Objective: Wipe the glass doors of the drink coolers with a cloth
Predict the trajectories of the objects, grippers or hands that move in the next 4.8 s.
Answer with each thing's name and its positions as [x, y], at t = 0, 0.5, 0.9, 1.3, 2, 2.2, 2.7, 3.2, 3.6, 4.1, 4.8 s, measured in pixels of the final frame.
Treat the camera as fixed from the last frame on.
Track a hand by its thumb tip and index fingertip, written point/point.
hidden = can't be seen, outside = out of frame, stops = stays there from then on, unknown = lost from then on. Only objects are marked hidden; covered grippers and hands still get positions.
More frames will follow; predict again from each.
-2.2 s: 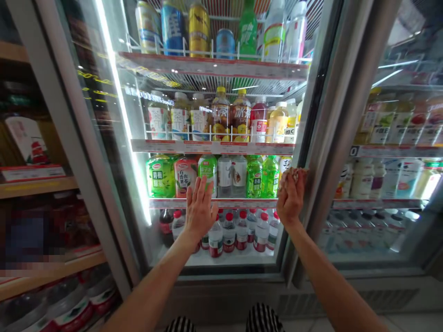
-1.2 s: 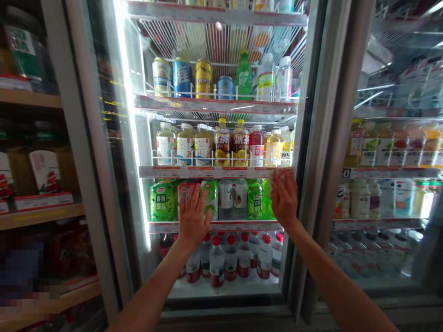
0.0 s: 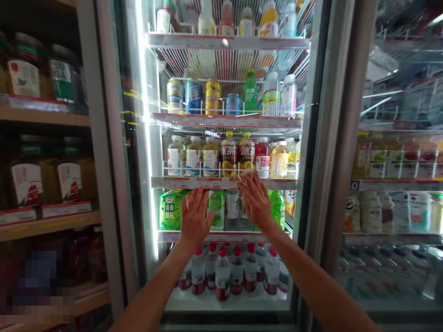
patterned beige-brown cloth: [248, 182] [254, 175] [235, 179] [238, 169] [221, 172] [226, 162] [223, 169] [230, 174] [212, 165] [216, 154] [199, 115]
left hand: [210, 210]/[209, 191] [210, 210]/[209, 191] [206, 201]/[204, 183] [197, 202]/[194, 184] [228, 184]/[221, 167] [230, 173]/[226, 159] [218, 179]/[224, 167] [220, 180]/[227, 168] [204, 169]/[211, 156] [206, 159]/[214, 147] [207, 125]/[209, 109]
right hand: [253, 193]/[248, 179] [256, 189]/[251, 175] [242, 191]/[233, 179] [237, 184]/[230, 171] [228, 193]/[229, 170] [258, 177]/[265, 154] [271, 175]/[274, 158] [273, 162]/[277, 145] [274, 155]/[276, 138] [275, 154]/[278, 137] [291, 147]/[298, 127]

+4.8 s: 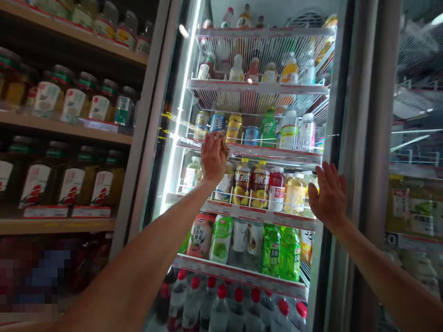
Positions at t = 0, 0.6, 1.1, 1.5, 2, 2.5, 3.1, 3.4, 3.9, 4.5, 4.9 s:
patterned beige-brown cloth: [219, 145] [318, 185] [329, 224] [310, 236] [280, 209] [270, 226] [245, 236] [232, 228] [215, 222] [191, 204] [176, 187]
left hand: [226, 154]/[229, 140] [313, 182]/[323, 176] [325, 223]/[338, 219] [301, 234]/[318, 230] [278, 227]/[292, 220] [262, 237]/[275, 231] [237, 237]/[251, 232] [226, 231]/[236, 222] [211, 228]/[219, 216] [193, 213]/[195, 199] [182, 198]/[183, 184]
right hand: [308, 184]/[316, 165] [344, 186]/[353, 162] [371, 193]/[384, 170] [346, 207]/[355, 184] [321, 221]/[324, 200] [304, 219]/[308, 200] [273, 219]/[273, 200] [259, 221]/[257, 202] [255, 225]/[252, 206] [259, 210]/[258, 193] [272, 202]/[274, 184]

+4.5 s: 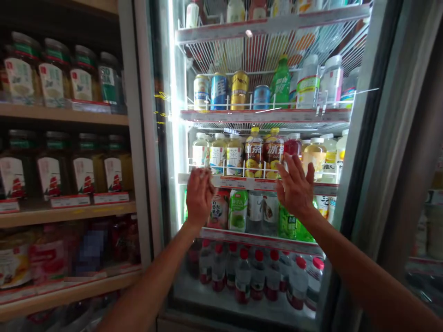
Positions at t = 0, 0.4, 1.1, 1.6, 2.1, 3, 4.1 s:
patterned beige-brown cloth: [205, 180] [186, 164] [221, 161] [189, 140] [197, 136] [244, 141] [330, 134]
left hand: [208, 189]/[209, 174] [194, 175]/[193, 159] [217, 169]/[223, 155] [199, 153]/[199, 137] [204, 149]/[206, 131] [238, 151]/[249, 137] [324, 145]/[338, 132]
right hand: [278, 180]/[278, 161] [293, 169]/[296, 149] [292, 171]/[295, 150] [297, 163]/[301, 142] stops

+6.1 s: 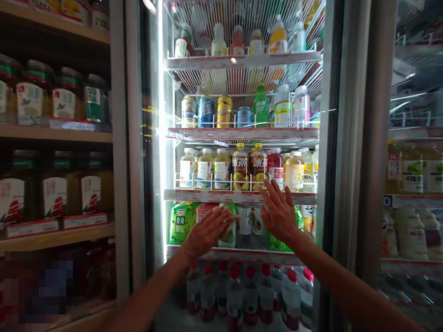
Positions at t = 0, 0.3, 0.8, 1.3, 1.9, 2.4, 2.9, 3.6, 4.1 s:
patterned beige-brown cloth: [228, 222] [218, 230] [174, 217] [164, 213] [220, 217] [213, 189] [224, 184] [240, 178] [298, 196]
left hand: [219, 223]/[229, 214] [209, 231]/[218, 221] [178, 228]/[179, 214] [176, 224]/[173, 209] [213, 223]/[218, 209] [218, 201]/[220, 186] unknown
right hand: [263, 205]/[260, 186] [249, 211]/[243, 192] [235, 224]/[227, 207] [245, 224]/[239, 206] [253, 225]/[248, 206] [264, 218]/[261, 200] [276, 215]/[274, 197] [237, 203]/[231, 185] [281, 207]/[283, 191]

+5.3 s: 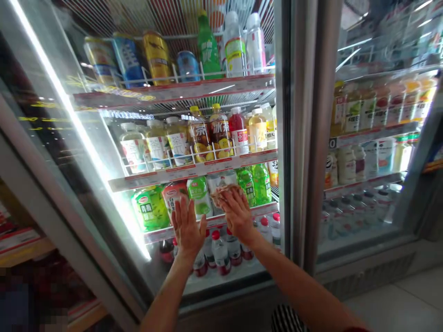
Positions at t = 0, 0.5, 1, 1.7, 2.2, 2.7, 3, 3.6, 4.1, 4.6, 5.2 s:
patterned beige-brown cloth: [224, 195] [233, 200] [257, 191] [227, 207] [270, 208] [265, 201] [227, 213] [196, 195] [164, 216] [125, 253] [131, 196]
left hand: [204, 215]/[193, 200] [198, 228]/[184, 212] [196, 229]/[184, 212] [192, 233]/[184, 216] [201, 240]/[193, 222] [205, 244]/[198, 225] [198, 245]/[191, 227] [169, 257]/[157, 240] [138, 269]/[120, 253] [107, 280]/[85, 264] [116, 257]/[91, 242]
right hand: [234, 207]/[226, 194] [241, 211]/[232, 201] [253, 204]/[246, 195] [235, 213]/[223, 209] [269, 213]/[261, 204] [263, 215]/[256, 206] [235, 219]/[221, 214] [201, 224]/[185, 220] [173, 236]/[157, 233] [130, 262]/[114, 260] [144, 221]/[123, 217]

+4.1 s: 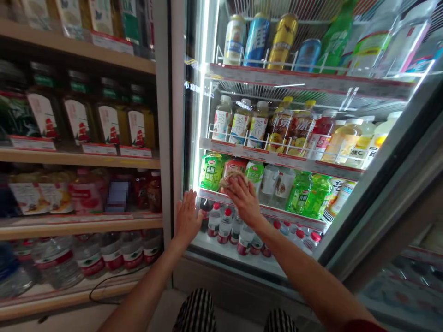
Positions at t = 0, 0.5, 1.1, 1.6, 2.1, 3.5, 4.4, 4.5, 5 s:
patterned beige-brown cloth: [232, 182] [197, 194] [220, 155] [255, 170] [292, 160] [366, 168] [338, 151] [393, 141] [414, 124]
left hand: [200, 210]/[195, 192] [182, 205]/[177, 187] [194, 193]/[187, 175] unknown
right hand: [233, 200]/[224, 191] [198, 201]/[190, 195] [220, 178]/[211, 168] [259, 181]/[249, 170] [286, 182]/[281, 168] [350, 181]/[367, 164] [338, 166]/[351, 146] [360, 161]/[380, 138] [373, 150]/[394, 125]

